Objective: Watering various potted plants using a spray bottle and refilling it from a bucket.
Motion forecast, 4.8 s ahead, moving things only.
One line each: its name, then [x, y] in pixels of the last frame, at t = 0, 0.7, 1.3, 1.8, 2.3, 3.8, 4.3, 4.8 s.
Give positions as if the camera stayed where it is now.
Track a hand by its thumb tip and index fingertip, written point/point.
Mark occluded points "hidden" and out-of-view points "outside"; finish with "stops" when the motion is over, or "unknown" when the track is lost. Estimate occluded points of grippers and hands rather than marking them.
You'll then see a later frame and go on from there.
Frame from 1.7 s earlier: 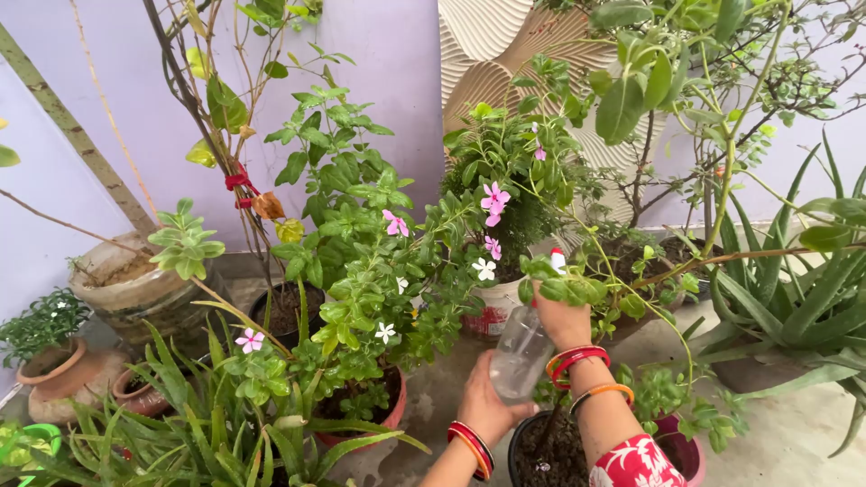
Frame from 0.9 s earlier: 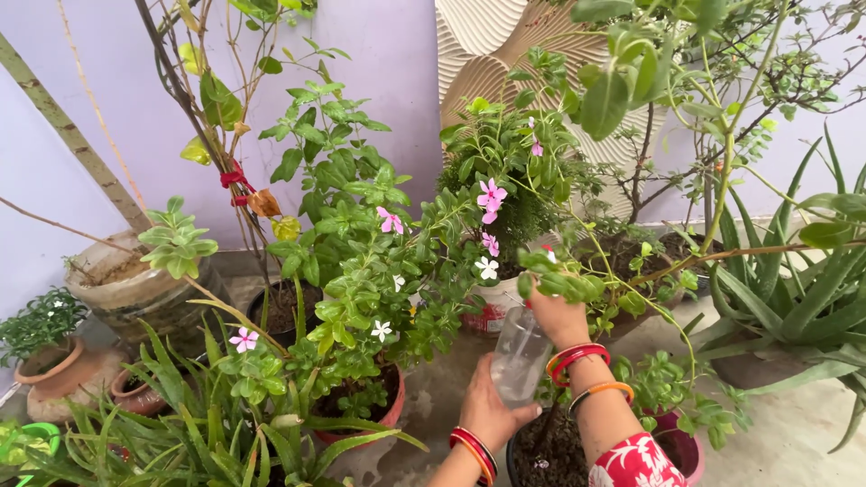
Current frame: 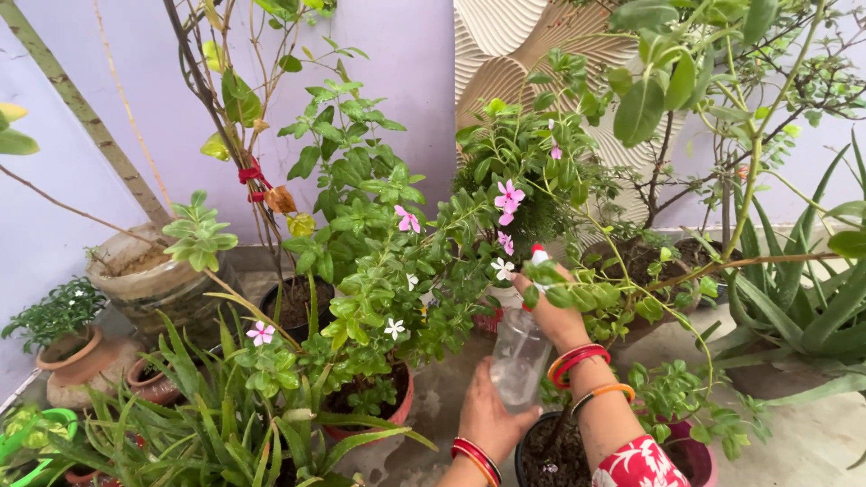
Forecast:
clear plastic spray bottle: [520, 360] [515, 358] [512, 364] [513, 379] [511, 378] outside outside outside
white and red trigger spray head: [537, 271] [543, 267] [532, 275] [532, 295] [522, 293] [588, 439] [614, 476] outside
left hand: [538, 409]/[492, 359] [527, 408]/[482, 354] [532, 416]/[483, 362] [532, 435]/[477, 378] [534, 428]/[482, 379] unknown
right hand: [514, 278]/[522, 275] [517, 275]/[528, 278] [504, 284]/[516, 278] [506, 304]/[516, 305] [495, 304]/[508, 296] [557, 440]/[582, 448] [583, 472]/[600, 484] outside/[611, 483]

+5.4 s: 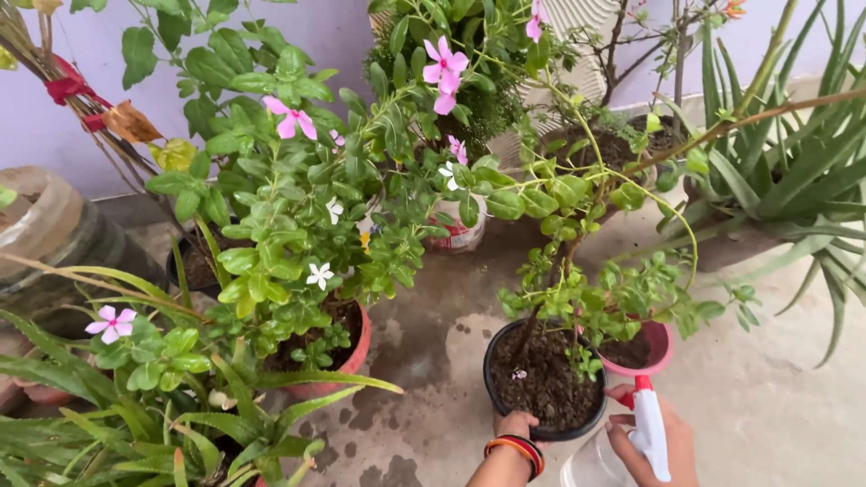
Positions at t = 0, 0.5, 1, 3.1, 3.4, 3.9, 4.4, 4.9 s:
clear plastic spray bottle: [598, 464] [603, 440] [606, 446] hidden outside outside outside outside
white and red trigger spray head: [648, 425] [640, 412] [662, 417] hidden outside [377, 462] [336, 434] [277, 420]
black pot with tall leafy plant: [544, 379] [504, 322] [498, 307] hidden outside stops
left hand: [531, 417]/[513, 401] [500, 363]/[486, 357] [493, 367]/[464, 341] outside outside outside outside outside
right hand: [612, 425]/[616, 390] [610, 423]/[614, 391] [625, 416]/[636, 384] unknown

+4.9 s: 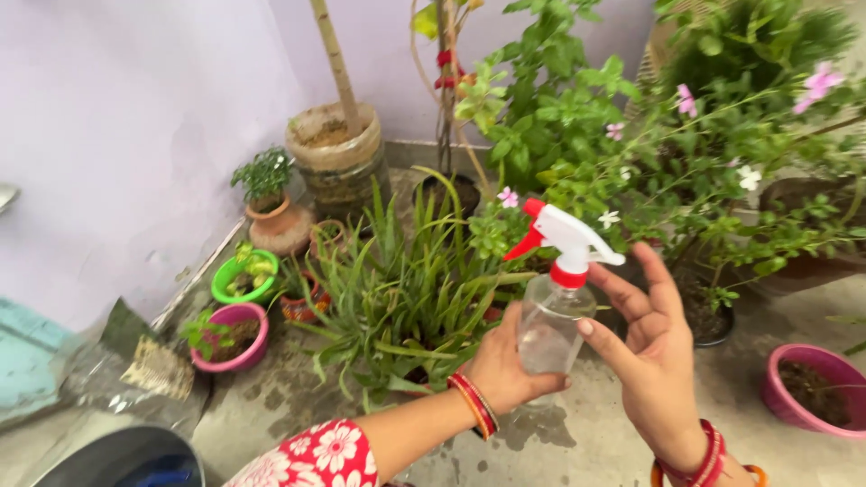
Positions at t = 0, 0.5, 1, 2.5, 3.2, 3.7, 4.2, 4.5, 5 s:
clear plastic spray bottle: [552, 329] [543, 360] [483, 327] [154, 415] [169, 431] [154, 465] [161, 470] [155, 479] outside
white and red trigger spray head: [564, 239] [643, 240] hidden [159, 315] [179, 353] [152, 391] [158, 400] [151, 411] [130, 427]
blue plastic mug: [160, 476] [160, 476] [160, 476] outside outside outside outside outside outside
left hand: [568, 382]/[533, 307] [543, 420]/[527, 329] [495, 381]/[471, 308] outside outside outside outside outside outside
right hand: [585, 324]/[630, 248] [611, 293]/[605, 243] unknown

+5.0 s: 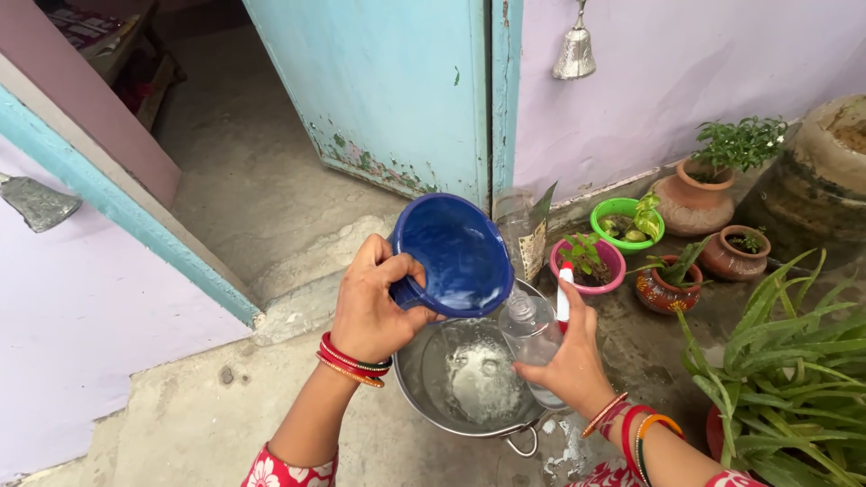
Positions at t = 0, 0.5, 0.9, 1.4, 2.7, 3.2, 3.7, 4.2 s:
left hand: [437, 313]/[417, 283] [435, 311]/[422, 282] [436, 313]/[425, 284] [434, 314]/[425, 282] [434, 310]/[430, 279] [436, 311]/[433, 281] [433, 312]/[436, 284] [439, 306]/[430, 277]

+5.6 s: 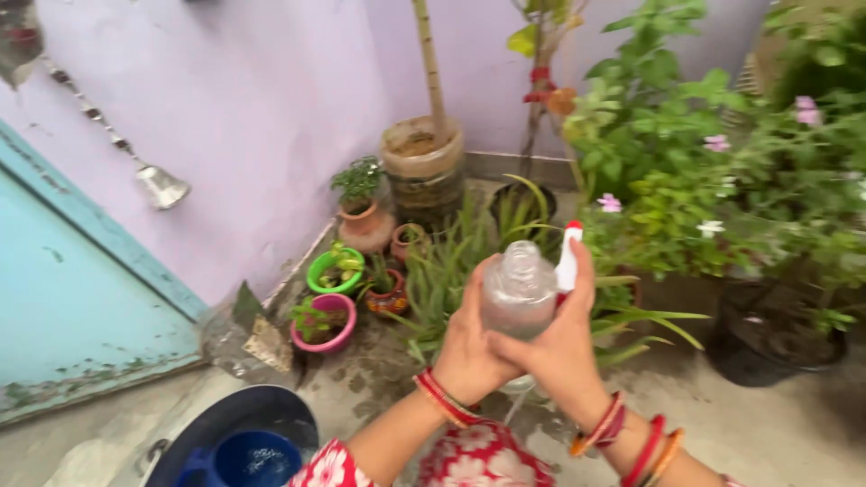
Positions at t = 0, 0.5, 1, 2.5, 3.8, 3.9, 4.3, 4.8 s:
clear plastic spray bottle: [518, 295] [772, 371] outside outside outside outside outside outside
white and red trigger spray head: [568, 257] outside outside outside outside outside outside outside
left hand: [541, 360]/[493, 256] [783, 425]/[758, 312] outside outside outside outside outside outside
right hand: [489, 338]/[577, 241] outside outside outside outside outside outside outside

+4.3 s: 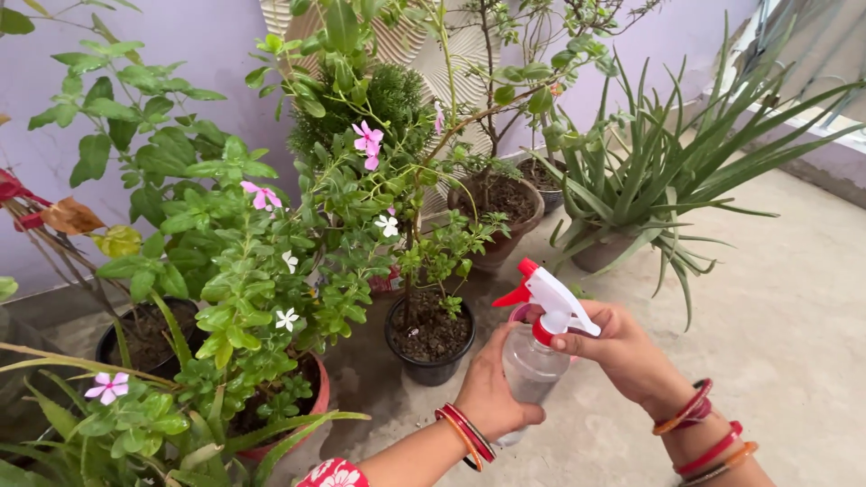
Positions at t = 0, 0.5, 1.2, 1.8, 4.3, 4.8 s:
clear plastic spray bottle: [530, 372] [513, 367] [510, 385] [519, 404] hidden hidden
white and red trigger spray head: [551, 298] [536, 291] [539, 313] [545, 328] hidden hidden
left hand: [545, 410]/[523, 325] [533, 403]/[504, 319] [525, 427]/[512, 340] [530, 434]/[533, 348] unknown
right hand: [552, 344]/[537, 316] [534, 347]/[533, 298] [531, 354]/[511, 309] [498, 366]/[503, 375] unknown

